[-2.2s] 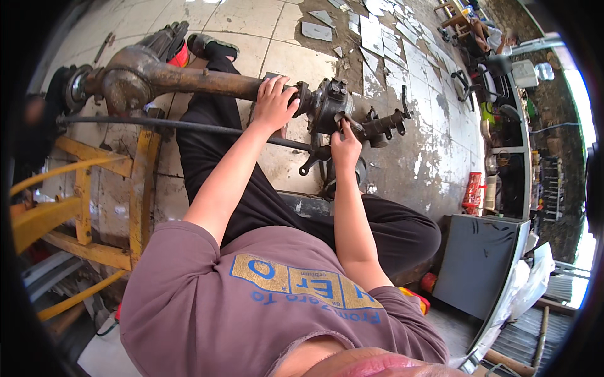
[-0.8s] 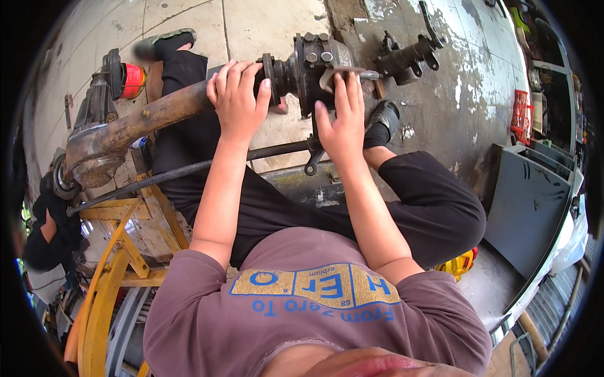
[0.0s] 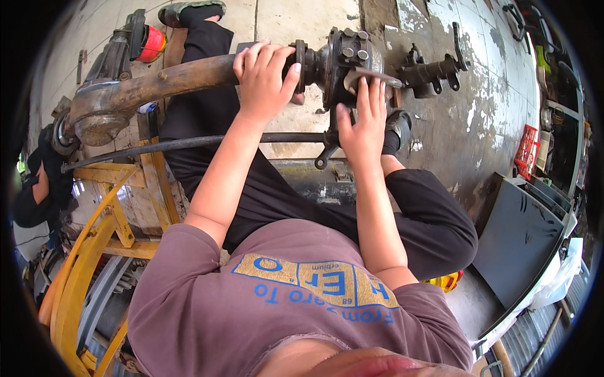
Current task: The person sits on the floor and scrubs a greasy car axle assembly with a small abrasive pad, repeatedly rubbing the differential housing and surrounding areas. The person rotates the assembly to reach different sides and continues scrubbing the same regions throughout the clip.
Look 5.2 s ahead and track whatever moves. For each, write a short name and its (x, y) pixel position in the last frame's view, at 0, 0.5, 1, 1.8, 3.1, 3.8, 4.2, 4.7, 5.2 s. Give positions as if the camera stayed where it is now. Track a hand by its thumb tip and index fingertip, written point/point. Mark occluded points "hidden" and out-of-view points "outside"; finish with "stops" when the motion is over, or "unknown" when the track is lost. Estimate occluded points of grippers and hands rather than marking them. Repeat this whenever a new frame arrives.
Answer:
right hand: (335, 109)/(361, 79) (343, 103)/(364, 77) (342, 105)/(364, 80) (341, 108)/(364, 83) (344, 100)/(366, 76) (334, 109)/(357, 84) (339, 97)/(360, 72) (334, 105)/(357, 80) (337, 104)/(361, 80)

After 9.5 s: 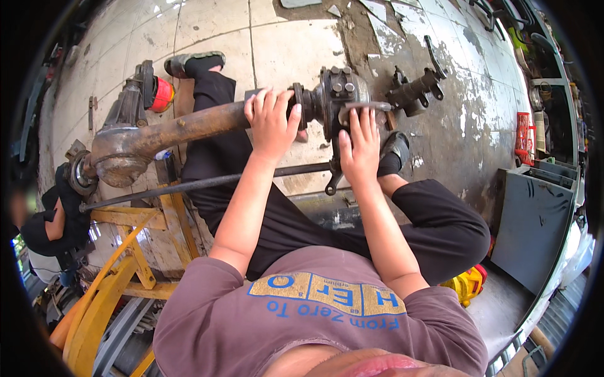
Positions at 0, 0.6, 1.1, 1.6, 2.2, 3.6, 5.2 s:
small flat brown plate-like pad: (360, 107) (361, 100) (353, 83) (326, 72) (396, 98) (336, 67) (339, 70)
left hand: (297, 104)/(290, 91) (300, 106)/(292, 91) (296, 114)/(283, 82) (278, 102)/(269, 80) (299, 110)/(281, 85) (313, 129)/(299, 92) (300, 133)/(294, 94)
right hand: (339, 133)/(352, 109) (359, 111)/(360, 101) (364, 98)/(356, 86) (341, 84)/(326, 67) (399, 107)/(389, 97) (331, 87)/(331, 74) (324, 100)/(332, 77)

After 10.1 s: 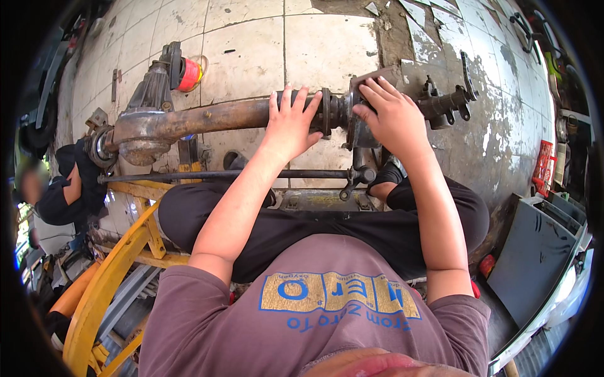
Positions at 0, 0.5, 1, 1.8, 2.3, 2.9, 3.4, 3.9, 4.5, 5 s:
right hand: (353, 110)/(364, 90) (354, 108)/(362, 85) (351, 109)/(360, 81) (354, 114)/(363, 87) (353, 116)/(362, 87) (354, 110)/(365, 85) (359, 105)/(364, 90) (362, 104)/(368, 93) (372, 106)/(368, 93) (371, 105)/(373, 94)

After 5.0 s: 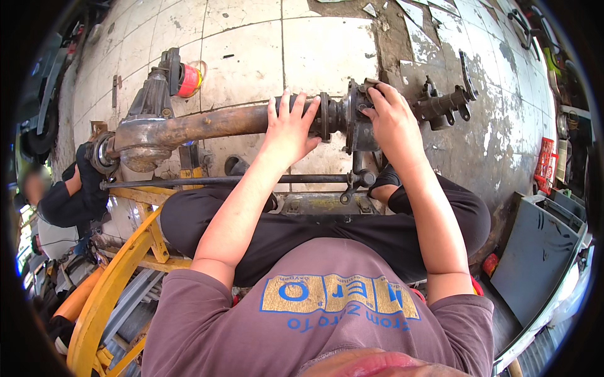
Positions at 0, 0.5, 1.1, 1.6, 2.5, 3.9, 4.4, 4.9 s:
right hand: (371, 108)/(372, 97) (368, 114)/(362, 101) (351, 115)/(357, 90) (351, 108)/(361, 88) (355, 105)/(363, 91) (378, 90)/(376, 79) (361, 98)/(363, 82) (370, 100)/(362, 88)

